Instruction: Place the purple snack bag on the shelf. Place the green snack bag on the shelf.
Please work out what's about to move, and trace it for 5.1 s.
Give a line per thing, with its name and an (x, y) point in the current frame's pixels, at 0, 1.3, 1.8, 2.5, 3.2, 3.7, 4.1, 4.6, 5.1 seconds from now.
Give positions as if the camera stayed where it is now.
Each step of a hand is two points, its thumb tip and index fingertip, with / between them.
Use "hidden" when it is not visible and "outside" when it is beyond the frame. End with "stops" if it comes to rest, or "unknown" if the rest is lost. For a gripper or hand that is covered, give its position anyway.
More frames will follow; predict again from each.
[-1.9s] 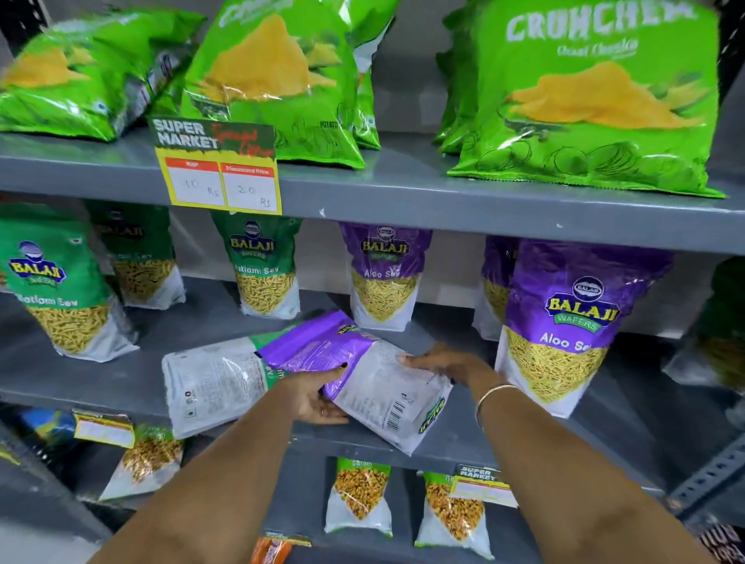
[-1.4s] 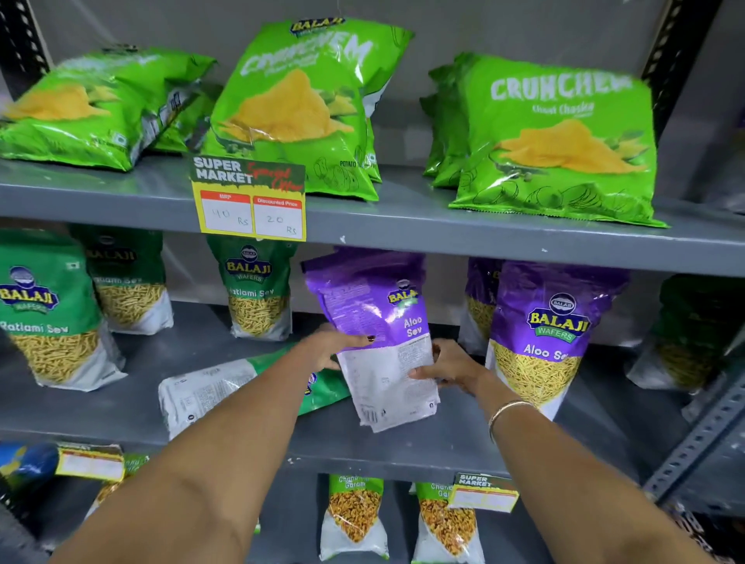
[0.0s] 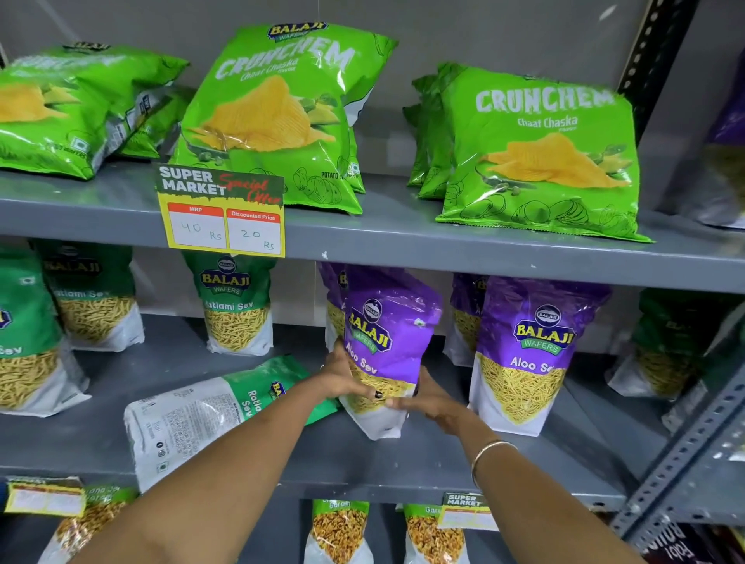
purple Aloo Sev snack bag: (383, 349) (397, 342) stops
green Ratlami Sev snack bag: (221, 414) (178, 427) (145, 410) (167, 333) (174, 340) (192, 339) (201, 334) (210, 330) (210, 330)
left hand: (374, 397)/(346, 343) (192, 382)/(187, 381) (170, 410)/(159, 410) (176, 387)/(174, 354) (170, 389)/(172, 343) (179, 380)/(183, 351) (189, 376)/(183, 355) (130, 388)/(121, 399) outside
right hand: (387, 408)/(398, 376) (272, 417)/(285, 439) (213, 401)/(239, 394) (211, 357)/(244, 327) (170, 409)/(214, 367) (193, 398)/(235, 358) (216, 391)/(241, 354) (203, 419)/(205, 426) (18, 388)/(70, 359)

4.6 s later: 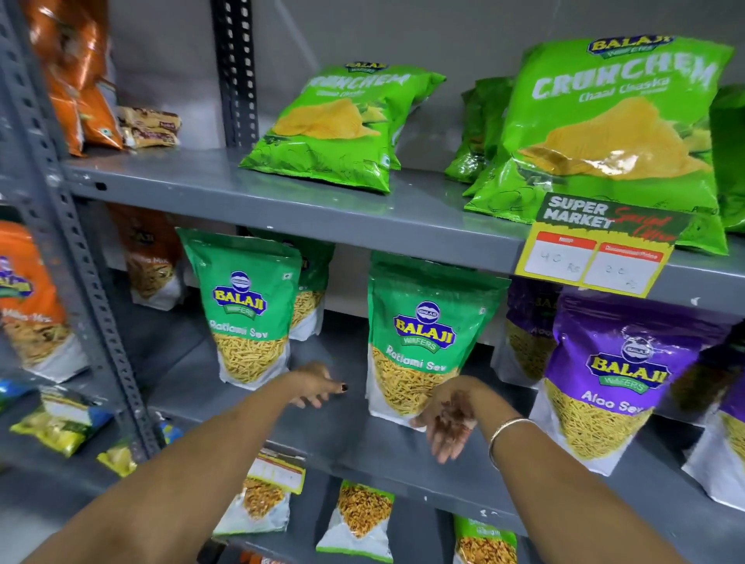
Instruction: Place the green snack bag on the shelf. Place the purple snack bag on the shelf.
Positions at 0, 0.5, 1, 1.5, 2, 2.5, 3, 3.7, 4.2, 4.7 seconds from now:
purple Aloo Sev snack bag: (617, 381) (617, 381) (617, 381) (617, 381) (617, 381) (617, 381) (617, 381) (617, 381) (617, 381) (594, 375)
green Ratlami Sev snack bag: (424, 343) (424, 343) (424, 343) (424, 343) (424, 343) (417, 342) (412, 361) (408, 377) (401, 378) (401, 378)
green Ratlami Sev snack bag: (244, 308) (247, 311) (234, 326) (230, 334) (218, 337) stops
left hand: (345, 384)/(332, 392) (223, 366)/(215, 346) (203, 386)/(207, 373) (192, 394)/(195, 377) (169, 427)/(151, 442) (369, 406)/(359, 379) (379, 429)/(365, 404) (374, 446)/(362, 417) (379, 499)/(366, 503) (585, 451)/(542, 411)
right hand: (418, 428)/(424, 436) (256, 367)/(283, 345) (224, 386)/(258, 358) (214, 393)/(249, 367) (247, 406)/(282, 402) (416, 403)/(452, 386) (412, 427)/(434, 385) (406, 443)/(436, 407) (496, 464)/(534, 446) (609, 453)/(620, 423)

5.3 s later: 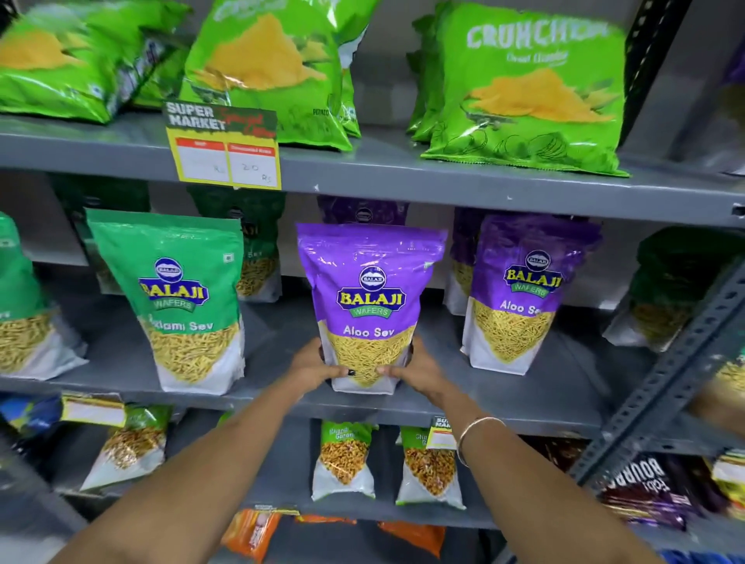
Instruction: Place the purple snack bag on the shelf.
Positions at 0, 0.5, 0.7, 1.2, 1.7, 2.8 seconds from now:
purple Aloo Sev snack bag: (521, 293) (521, 293) (521, 293) (521, 293) (515, 296) (532, 329)
left hand: (348, 377)/(335, 352) (347, 378)/(333, 352) (349, 378)/(333, 351) (341, 419)/(322, 413) (497, 348)/(454, 318) (509, 393)/(481, 373)
right hand: (376, 371)/(400, 339) (374, 376)/(398, 346) (373, 378)/(397, 348) (408, 370)/(446, 348) (518, 346)/(534, 332) (544, 396)/(548, 367)

